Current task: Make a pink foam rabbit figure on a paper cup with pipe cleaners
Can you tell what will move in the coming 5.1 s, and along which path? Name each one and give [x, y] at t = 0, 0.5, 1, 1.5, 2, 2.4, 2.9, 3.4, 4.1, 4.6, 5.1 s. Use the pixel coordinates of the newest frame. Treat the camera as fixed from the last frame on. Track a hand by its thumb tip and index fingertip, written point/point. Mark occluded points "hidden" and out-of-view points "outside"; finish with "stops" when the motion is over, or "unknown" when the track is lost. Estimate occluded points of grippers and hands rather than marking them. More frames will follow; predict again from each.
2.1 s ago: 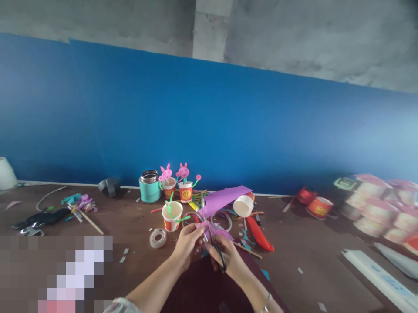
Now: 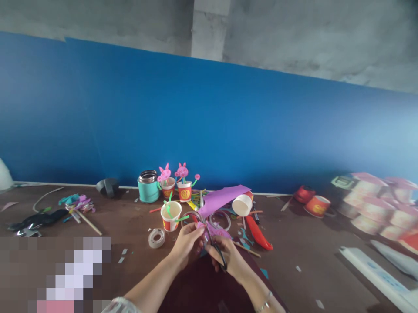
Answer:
black-handled scissors: [213, 243] [217, 238] [221, 237] [214, 245] stops
small pink foam circle: [203, 226] [204, 228] [209, 232] [204, 226] stops
left hand: [207, 226]/[202, 234] [208, 227]/[202, 236] [213, 234]/[207, 238] [206, 227]/[200, 232] stops
right hand: [203, 246]/[208, 252] [208, 238]/[210, 242] [209, 238]/[215, 241] [203, 248]/[208, 251] stops

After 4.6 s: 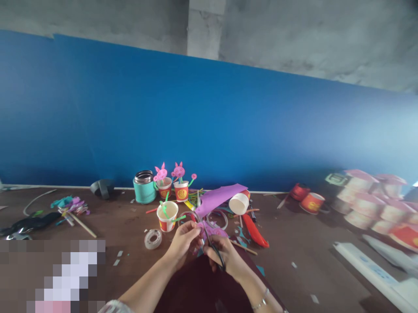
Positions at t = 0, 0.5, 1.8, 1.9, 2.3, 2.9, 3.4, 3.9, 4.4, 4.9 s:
black-handled scissors: [211, 244] [211, 244] [211, 245] [211, 245] [211, 245] [211, 245] [212, 248] [221, 236] [229, 228] [234, 228]
small pink foam circle: [201, 225] [200, 226] [199, 226] [200, 226] [199, 227] [199, 227] [198, 231] [186, 237] [175, 244] [175, 244]
left hand: [203, 227]/[197, 231] [204, 228]/[198, 232] [203, 227]/[198, 231] [204, 228]/[199, 232] [204, 229]/[198, 233] [204, 230]/[198, 236] [202, 235]/[196, 240] [192, 252]/[193, 249] [206, 240]/[212, 226] [197, 221]/[203, 215]
right hand: [201, 248]/[207, 252] [202, 248]/[207, 253] [201, 250]/[207, 252] [201, 250]/[206, 253] [202, 251]/[206, 253] [202, 251]/[207, 254] [204, 255]/[208, 259] [215, 232]/[217, 236] [227, 229]/[226, 220] [228, 229]/[228, 220]

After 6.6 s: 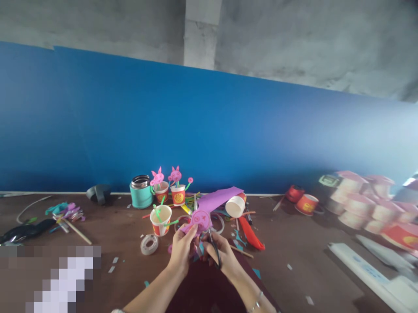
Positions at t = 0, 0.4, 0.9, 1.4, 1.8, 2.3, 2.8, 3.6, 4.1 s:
left hand: [198, 224]/[197, 232] [201, 226]/[198, 231] [201, 227]/[198, 234] [201, 227]/[198, 235] [202, 228]/[199, 235] [201, 227]/[197, 235] [202, 227]/[200, 235] [205, 232]/[203, 228] [205, 228]/[205, 230]

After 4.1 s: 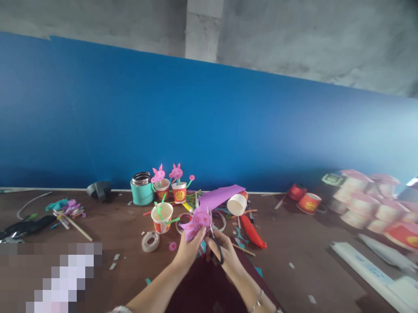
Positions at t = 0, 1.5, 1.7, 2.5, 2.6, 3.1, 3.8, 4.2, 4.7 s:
right hand: [203, 237]/[205, 241] [202, 240]/[206, 246] [203, 241]/[207, 246] [203, 241]/[206, 247] [202, 241]/[206, 247] [203, 241]/[205, 249] [202, 243]/[206, 250] [202, 245]/[207, 252] [203, 246]/[208, 252]

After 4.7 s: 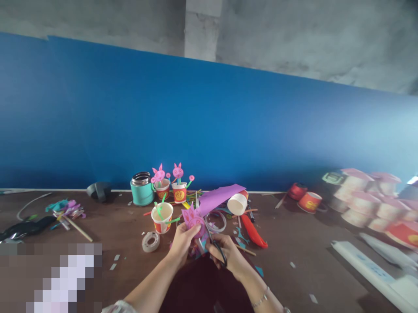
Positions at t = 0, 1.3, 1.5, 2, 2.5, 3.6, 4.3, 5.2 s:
black-handled scissors: [212, 242] [212, 241] [212, 241] [212, 241] [212, 241] [213, 242] [218, 234] [211, 241]
pink foam piece with rabbit drawing: [193, 219] [197, 220] [197, 219] [198, 219] [199, 221] [204, 223] [204, 227] [199, 223]
left hand: [203, 224]/[200, 231] [203, 223]/[201, 231] [203, 224]/[201, 232] [203, 223]/[202, 230] [204, 223]/[202, 230] [206, 227]/[203, 233] [212, 233]/[210, 232] [202, 221]/[200, 227]
right hand: [203, 246]/[209, 252] [205, 245]/[207, 250] [204, 245]/[207, 251] [205, 245]/[208, 251] [203, 245]/[207, 251] [205, 246]/[209, 251] [208, 234]/[210, 239] [202, 244]/[203, 245]

